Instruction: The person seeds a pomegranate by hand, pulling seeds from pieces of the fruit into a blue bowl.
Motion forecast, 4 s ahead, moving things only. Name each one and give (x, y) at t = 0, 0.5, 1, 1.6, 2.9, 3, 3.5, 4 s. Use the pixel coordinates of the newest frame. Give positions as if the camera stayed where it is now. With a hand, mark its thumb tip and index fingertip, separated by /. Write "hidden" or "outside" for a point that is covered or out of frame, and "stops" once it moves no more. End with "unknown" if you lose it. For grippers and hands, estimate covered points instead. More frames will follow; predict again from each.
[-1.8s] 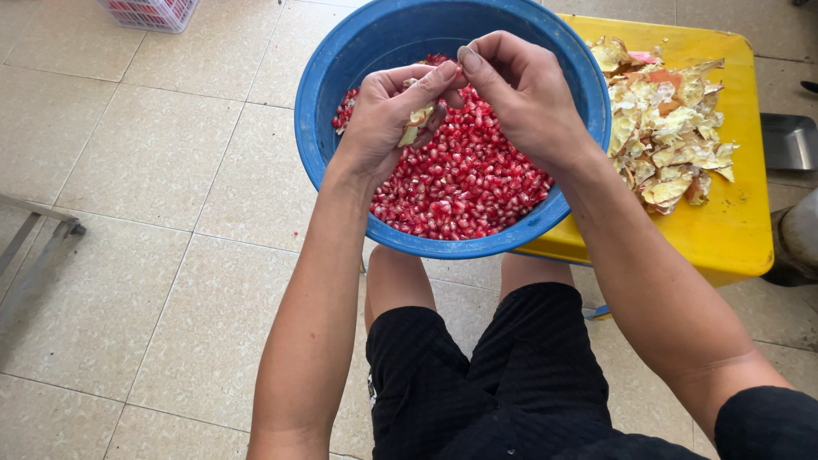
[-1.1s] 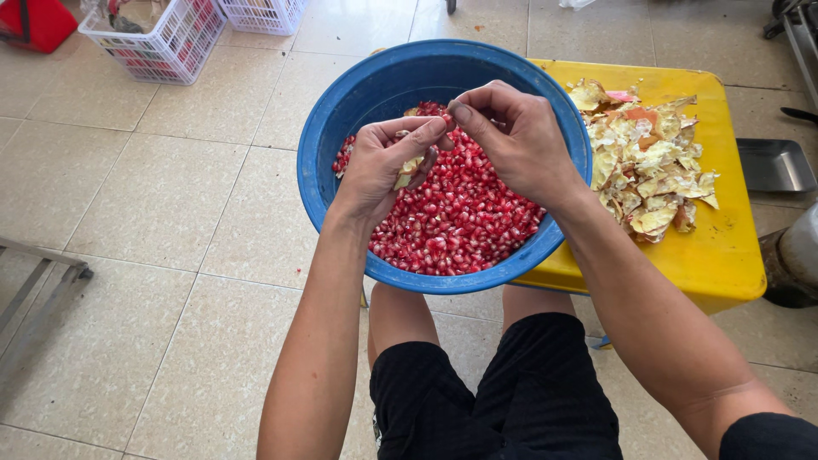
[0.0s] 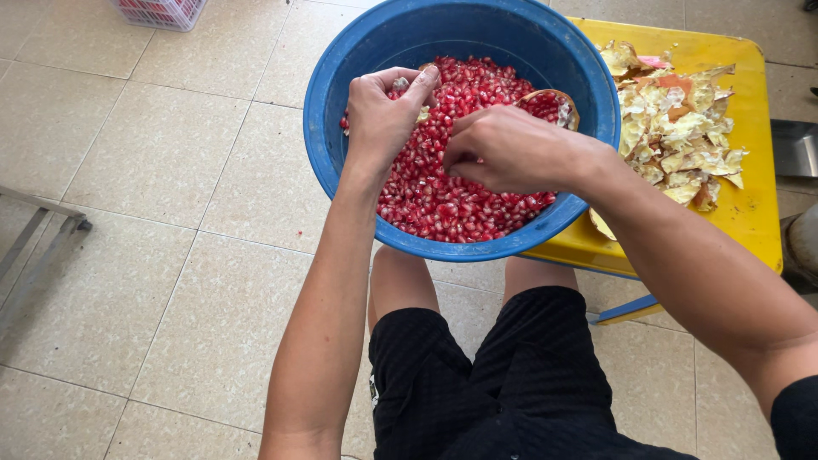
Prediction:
pomegranate chunk with pale yellow pith: (412, 100) (434, 120) (465, 99) (476, 91) (481, 82) stops
left hand: (434, 67)/(435, 85) (439, 81)/(456, 87) (479, 121)/(467, 62) (479, 112)/(475, 56) (479, 100)/(475, 46) (480, 100)/(476, 44) (486, 103)/(482, 57) (481, 101)/(479, 55)
right hand: (455, 176)/(448, 168) (687, 103)/(669, 87) (593, 83)/(588, 67) (502, 69)/(489, 73) (503, 81)/(491, 64) (512, 74)/(499, 61) (500, 72)/(494, 74) (508, 71)/(493, 70)

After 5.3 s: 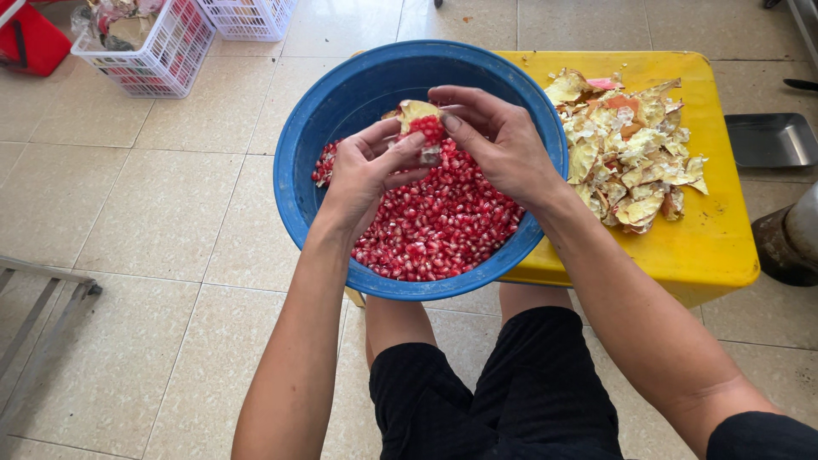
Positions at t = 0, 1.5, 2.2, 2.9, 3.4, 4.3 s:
left hand: (417, 139)/(421, 121) (425, 149)/(422, 124) (413, 139)/(410, 116) (410, 137)/(406, 119) (415, 133)/(415, 118) (398, 127)/(398, 124)
right hand: (447, 122)/(435, 99) (433, 131)/(433, 116) (448, 120)/(433, 107) (456, 109)/(440, 108) (430, 132)/(434, 106) (455, 119)/(452, 106)

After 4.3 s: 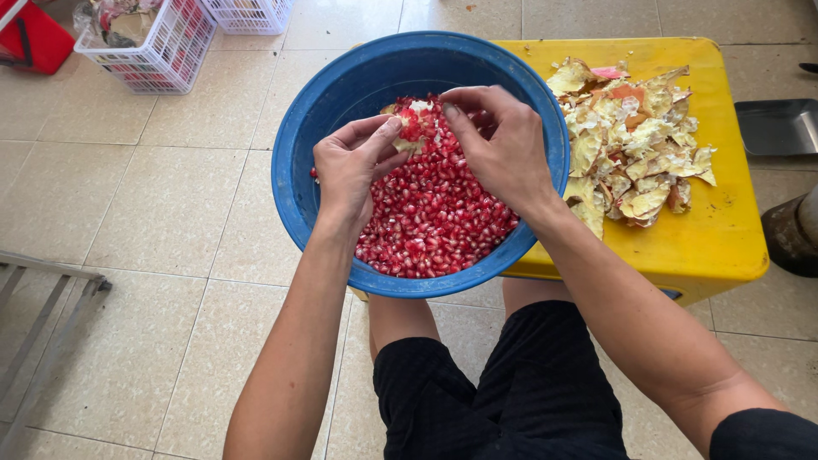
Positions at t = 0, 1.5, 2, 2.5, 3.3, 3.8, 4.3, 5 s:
pomegranate chunk with pale yellow pith: (410, 125) (422, 125) (424, 107) (419, 110) (419, 116) (423, 129) (425, 128) (424, 137)
left hand: (393, 122)/(394, 118) (405, 125)/(404, 108) (405, 122)/(402, 100) (407, 123)/(400, 103) (407, 122)/(402, 102) (420, 134)/(422, 114) (422, 134)/(412, 104) (417, 135)/(403, 104)
right hand: (450, 112)/(448, 99) (440, 110)/(434, 107) (438, 105)/(433, 122) (442, 110)/(436, 121) (445, 105)/(427, 114) (438, 108)/(434, 112) (436, 110)/(433, 115) (432, 128)/(427, 116)

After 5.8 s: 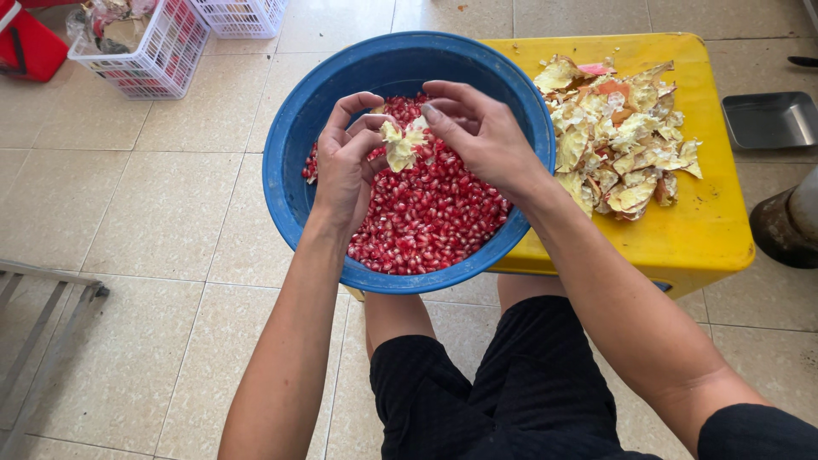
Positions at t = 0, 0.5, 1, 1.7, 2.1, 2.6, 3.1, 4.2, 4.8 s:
pomegranate chunk with pale yellow pith: (401, 146) (410, 123) (394, 119) (403, 133) (399, 139) (418, 133) (573, 73) hidden hidden
small pomegranate fragment with red seeds: hidden hidden hidden hidden (426, 161) (420, 165) (414, 169) (412, 138) (404, 125)
left hand: (382, 132)/(376, 100) (403, 131)/(399, 106) (396, 128)/(384, 103) (399, 138)/(393, 117) (399, 141)/(393, 120) (422, 163)/(404, 104) (436, 176)/(425, 143) (394, 137)/(405, 133) (411, 138)/(409, 118)
right hand: (429, 114)/(426, 90) (433, 105)/(427, 110) (413, 135)/(414, 116) (431, 136)/(423, 119) (434, 133)/(434, 122) (422, 139)/(426, 110) (577, 78)/(587, 56) (424, 127)/(424, 121) (421, 126)/(415, 120)

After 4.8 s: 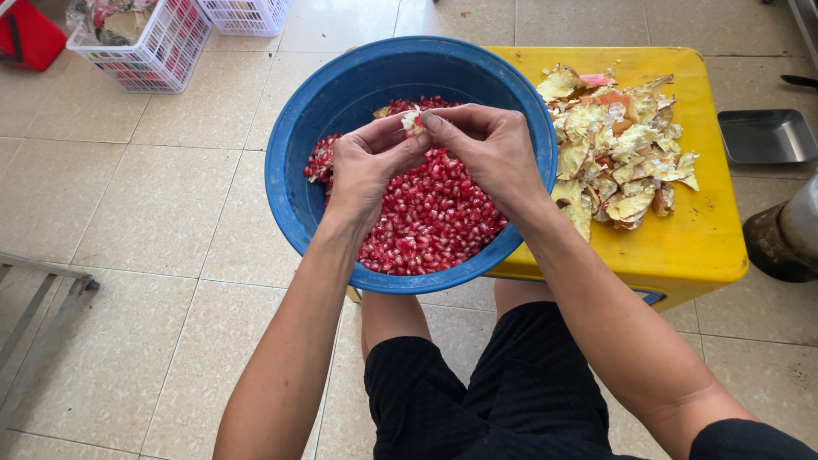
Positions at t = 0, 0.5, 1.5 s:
left hand: (421, 136)/(418, 117) (420, 144)/(419, 121) (405, 136)/(405, 107)

